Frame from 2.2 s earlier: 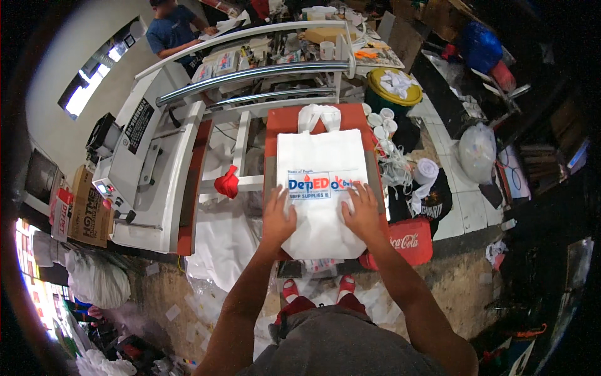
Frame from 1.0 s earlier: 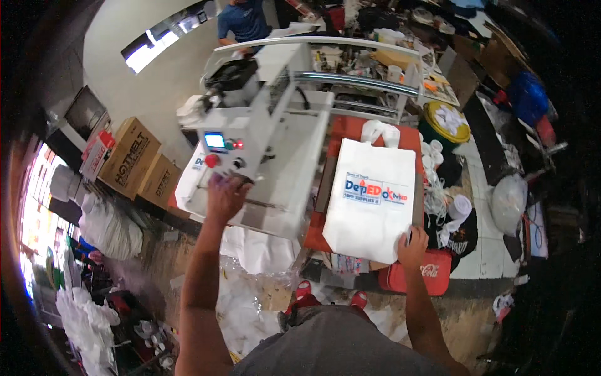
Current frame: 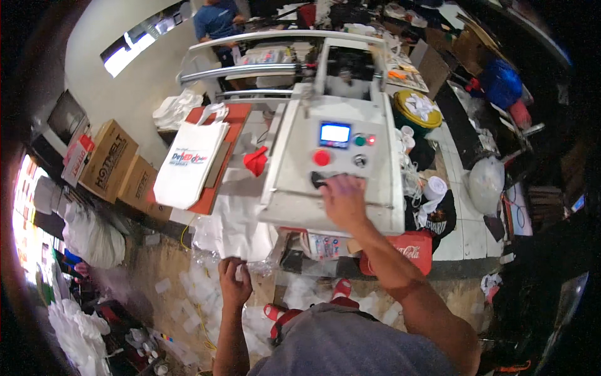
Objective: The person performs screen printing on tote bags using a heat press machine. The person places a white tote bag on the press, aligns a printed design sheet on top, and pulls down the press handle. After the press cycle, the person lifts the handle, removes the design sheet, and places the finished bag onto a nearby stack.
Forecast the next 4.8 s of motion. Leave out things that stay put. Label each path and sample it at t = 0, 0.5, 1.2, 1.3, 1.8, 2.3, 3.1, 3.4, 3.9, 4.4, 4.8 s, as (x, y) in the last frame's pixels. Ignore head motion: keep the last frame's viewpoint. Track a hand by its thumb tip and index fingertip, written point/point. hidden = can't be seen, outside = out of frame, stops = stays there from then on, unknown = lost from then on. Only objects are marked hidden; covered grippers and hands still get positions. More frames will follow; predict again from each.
white heat press head: (336, 155) (358, 150) (361, 156) stops
printed design transfer film: (188, 158) (188, 158) (188, 158) (188, 158) (188, 157) (132, 223) hidden hidden hidden hidden hidden
white tote bag: (235, 228) (235, 228) (235, 228) (235, 228) (235, 228) (235, 228) (251, 233) (240, 242) (191, 268) (94, 108) (197, 165)
left hand: (244, 267)/(243, 263) (218, 353)/(219, 354) (188, 214)/(185, 208) (194, 195)/(192, 185) (195, 164)/(195, 161) (135, 238)/(134, 241) (175, 281)/(174, 282) (198, 265)/(204, 266) (167, 251)/(171, 236) (82, 133)/(74, 123) (172, 181)/(176, 171)
right hand: (322, 192)/(327, 182) (340, 180)/(353, 178) (205, 191)/(208, 178) (205, 191)/(209, 178) (206, 193)/(211, 181) (255, 208)/(262, 205) (270, 237)/(278, 234) (256, 256)/(267, 249) (234, 266)/(245, 257) (114, 100)/(112, 86) (213, 177)/(217, 172)

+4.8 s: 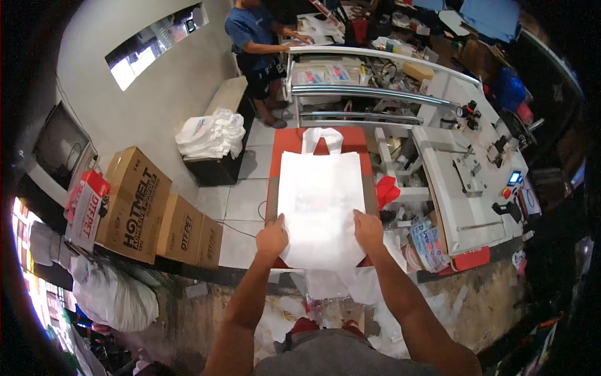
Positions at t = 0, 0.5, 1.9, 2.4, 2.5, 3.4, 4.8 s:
printed design transfer film: hidden hidden hidden hidden hidden (351, 257) (323, 202)
left hand: (282, 233)/(281, 217) (304, 232)/(305, 214) (238, 288)/(235, 285) (285, 363)/(278, 364) (285, 360)/(280, 361) (318, 256)/(314, 250) (301, 223)/(299, 207)
right hand: (355, 220)/(356, 213) (337, 223)/(340, 208) (407, 274)/(411, 273) (441, 267)/(443, 268) (442, 267)/(444, 268) (395, 234)/(395, 233) (341, 222)/(346, 207)

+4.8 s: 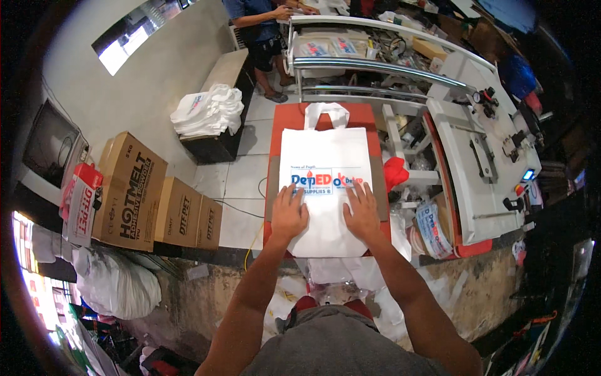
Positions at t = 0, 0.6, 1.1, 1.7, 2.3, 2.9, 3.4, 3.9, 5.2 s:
white heat press head: (485, 166) (485, 166) (495, 162) (463, 166) (351, 165) (313, 162) stops
left hand: (303, 206)/(301, 189) (290, 204)/(287, 190) (215, 279)/(209, 280) (269, 312)/(266, 313) (305, 341)/(303, 342) (333, 370)/(333, 372) (332, 335)/(332, 335) (403, 304)/(398, 303) (371, 342)/(369, 343)
right hand: (346, 206)/(351, 189) (351, 201)/(354, 185) (501, 203)/(511, 197) (466, 208)/(475, 200) (362, 221)/(367, 215) (376, 246)/(377, 229) (474, 256)/(474, 253) (490, 177)/(489, 173) (476, 179)/(467, 171)

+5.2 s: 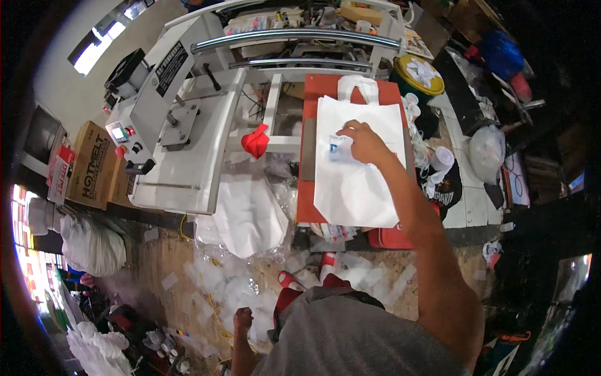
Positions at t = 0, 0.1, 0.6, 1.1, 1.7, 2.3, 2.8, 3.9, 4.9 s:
stack of printed white tote bags: (357, 166) (357, 166) (357, 166) (357, 166) (357, 166) (357, 166) (357, 166) (362, 159) outside
printed design transfer film: (346, 150) (348, 151) (336, 57) (303, 279) hidden hidden hidden hidden hidden
left hand: (252, 315)/(250, 314) (255, 318)/(252, 317) (264, 324)/(266, 324) (266, 322)/(264, 321) (259, 324)/(260, 324) (264, 322)/(263, 321) (268, 321)/(266, 319) (326, 181)/(322, 178) outside
right hand: (357, 146)/(340, 135) (358, 147)/(340, 141) (345, 64)/(347, 61) (311, 277)/(308, 276) (341, 137)/(352, 133) (345, 138)/(350, 131) (344, 138)/(353, 130) (394, 194)/(401, 193) (283, 352)/(268, 353)

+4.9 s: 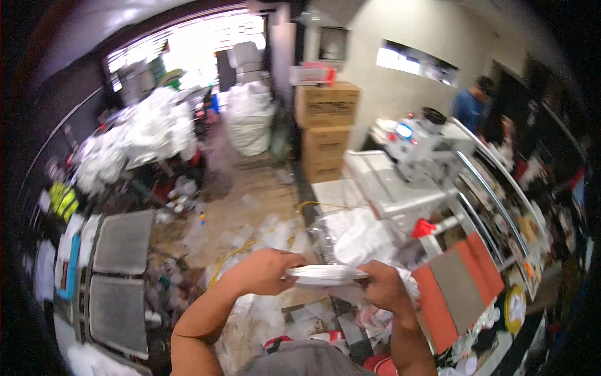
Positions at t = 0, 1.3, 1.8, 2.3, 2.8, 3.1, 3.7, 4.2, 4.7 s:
white tote bag: (360, 235) (360, 235) (360, 235) (360, 235) (360, 235) (360, 235) (360, 253) (363, 249) (373, 231)

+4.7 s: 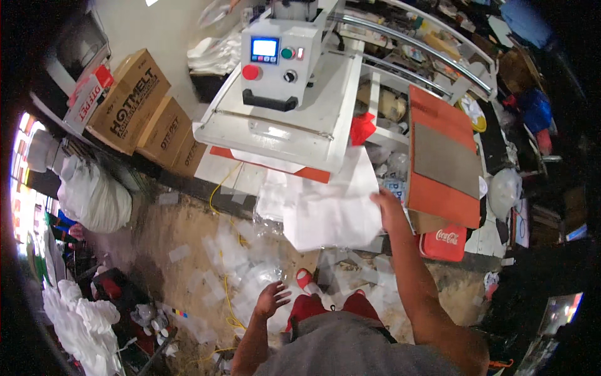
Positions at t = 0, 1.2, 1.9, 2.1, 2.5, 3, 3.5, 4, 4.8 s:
white tote bag: (335, 209) (534, 122) (443, 167) (445, 167) stops
printed design transfer film: hidden hidden hidden hidden hidden hidden (394, 234) (397, 232) (451, 232)
left hand: (272, 282)/(282, 282) (526, 88)/(531, 66) (413, 171)/(410, 161) (414, 171)/(411, 162) (403, 169)/(398, 163) (310, 307)/(305, 305) (281, 335)/(276, 334) (287, 323)/(284, 322) (424, 238)/(420, 233)
right hand: (370, 199)/(366, 187) (567, 154)/(569, 147) (464, 188)/(465, 185) (464, 188)/(466, 185) (474, 194)/(473, 193) (418, 245)/(419, 239) (406, 228)/(409, 227) (412, 241)/(412, 245) (474, 221)/(472, 217)

